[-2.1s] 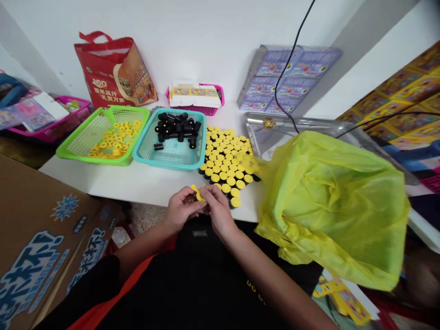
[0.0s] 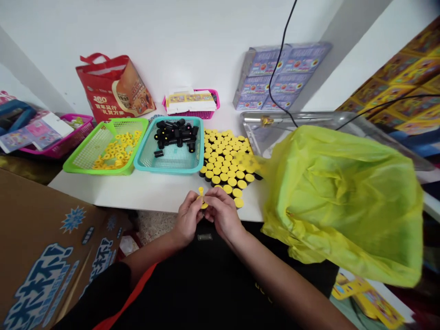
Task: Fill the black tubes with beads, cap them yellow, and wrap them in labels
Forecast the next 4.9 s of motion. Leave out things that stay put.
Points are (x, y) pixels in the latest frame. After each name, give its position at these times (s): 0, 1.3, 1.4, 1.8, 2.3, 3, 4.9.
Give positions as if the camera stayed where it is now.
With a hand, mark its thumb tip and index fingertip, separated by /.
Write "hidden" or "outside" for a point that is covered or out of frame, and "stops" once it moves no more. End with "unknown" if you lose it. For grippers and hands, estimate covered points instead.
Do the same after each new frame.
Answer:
black tube: (203, 210) (209, 204) (211, 205) (200, 206) (205, 185) stops
yellow cap: (203, 204) (212, 194) (214, 197) (201, 200) (204, 182) stops
basket lined with yellow plastic bag: (342, 204) (342, 204) (342, 204) (342, 204) (342, 204) (342, 204) (337, 190)
left hand: (201, 196)/(197, 206) (207, 192)/(208, 192) (211, 198)/(210, 194) (205, 205)/(199, 201) (191, 178)/(187, 179) (161, 157)/(163, 154) (297, 218)/(295, 215)
right hand: (205, 196)/(209, 197) (203, 207)/(209, 193) (204, 207)/(209, 198) (196, 217)/(202, 197) (212, 205)/(212, 199) (194, 189)/(190, 185) (316, 218)/(326, 222)

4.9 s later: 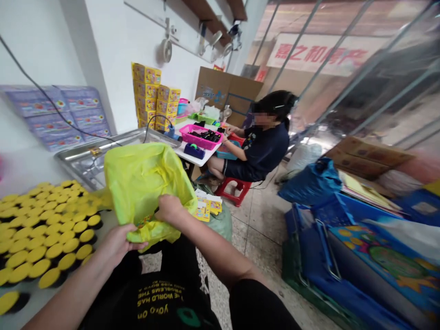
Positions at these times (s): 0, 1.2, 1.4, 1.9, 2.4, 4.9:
black tube: hidden (158, 218) (172, 213) (187, 220) (176, 226) (55, 313)
basket lined with yellow plastic bag: (148, 188) (185, 185) (186, 185) (189, 184) (185, 188) (151, 195)
left hand: (143, 225)/(144, 221) (150, 242)/(152, 226) (148, 244)/(152, 227) (149, 243)/(152, 228) (145, 246)/(144, 219) unknown
right hand: (158, 209)/(162, 207) (158, 217)/(163, 219) (173, 213)/(179, 214) (184, 222)/(189, 221) (170, 230)/(177, 226) (65, 310)/(71, 298)

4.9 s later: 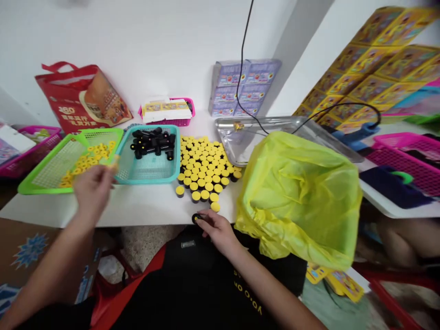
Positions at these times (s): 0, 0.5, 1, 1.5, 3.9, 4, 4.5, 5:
black tube: (197, 218) (196, 213) (195, 213) (195, 222) hidden hidden (221, 233) (219, 237)
yellow cap: (113, 165) (188, 216) (198, 225) (203, 220) (220, 216) (229, 216) (225, 222) (221, 227)
left hand: (115, 169)/(113, 177) (189, 212)/(188, 218) (196, 217)/(193, 228) (205, 223)/(201, 221) (223, 220)/(213, 221) (224, 218)/(215, 222) (222, 221)/(214, 227) (221, 220)/(215, 227)
right hand: (197, 220)/(196, 215) (196, 212)/(194, 209) (199, 218)/(201, 221) (205, 215)/(209, 220) unknown

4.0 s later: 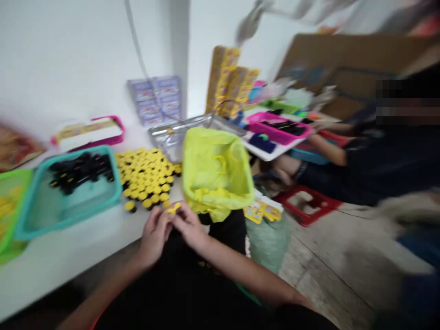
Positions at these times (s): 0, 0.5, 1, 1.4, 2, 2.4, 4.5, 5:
black tube: hidden (169, 226) (169, 232) (166, 226) (158, 228) (142, 222) hidden hidden
yellow cap: (172, 209) (168, 216) (167, 222) (164, 219) (157, 223) (143, 216) hidden hidden
black tube: hidden hidden hidden hidden hidden hidden (203, 211) (232, 202)
left hand: (168, 213)/(165, 221) (166, 216)/(165, 225) (167, 216)/(167, 225) (162, 212)/(163, 224) (162, 221)/(163, 225) (152, 217)/(145, 220) unknown
right hand: (167, 217)/(169, 216) (167, 221)/(169, 216) (168, 226)/(169, 218) (166, 225)/(167, 212) (162, 228)/(158, 222) (155, 231)/(155, 227) (192, 217)/(197, 198) (230, 204)/(235, 198)

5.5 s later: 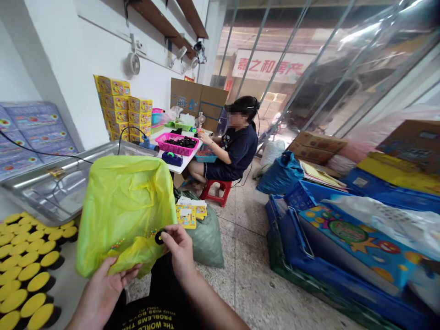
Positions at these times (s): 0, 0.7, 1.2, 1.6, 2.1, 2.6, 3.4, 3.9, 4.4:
black tube: (161, 237) (190, 218) (183, 223) (148, 237) (141, 238) (138, 237) (141, 230) (165, 216) (142, 229)
basket lined with yellow plastic bag: (128, 213) (140, 179) (155, 187) (163, 189) (163, 201) (142, 199) (116, 211) (136, 187) (119, 205)
left hand: (122, 259)/(125, 246) (130, 257)/(142, 249) (137, 262)/(149, 252) (142, 267)/(149, 255) (140, 274)/(139, 265) (128, 265)/(134, 248) (111, 243)/(135, 249) (124, 263)/(132, 253) (120, 252)/(131, 244)
right hand: (161, 235)/(163, 232) (196, 220)/(199, 213) (174, 229)/(182, 218) (144, 236)/(149, 228) (129, 243)/(134, 241) (138, 233)/(144, 230) (143, 226)/(150, 223) (169, 212)/(173, 211) (144, 222)/(148, 225)

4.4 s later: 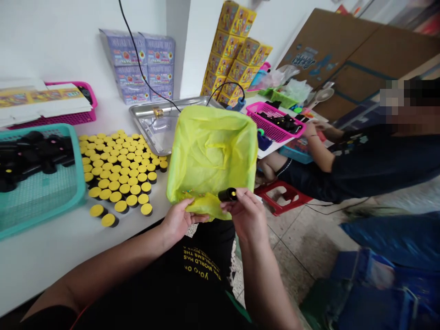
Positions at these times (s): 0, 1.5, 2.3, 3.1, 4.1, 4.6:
black tube: (228, 194) (150, 236) (134, 226) (130, 245) (137, 236) (153, 231)
yellow cap: hidden hidden hidden (126, 256) (143, 230) (161, 224)
basket lined with yellow plastic bag: (212, 160) (187, 178) stops
left hand: (194, 197)/(202, 197) outside outside (133, 228)/(132, 229) (147, 237)/(142, 239) (164, 231)/(159, 229)
right hand: (235, 190)/(232, 194) (146, 246)/(153, 236) (131, 230)/(131, 219) (134, 250)/(119, 250) (139, 227)/(152, 225) (159, 220)/(168, 220)

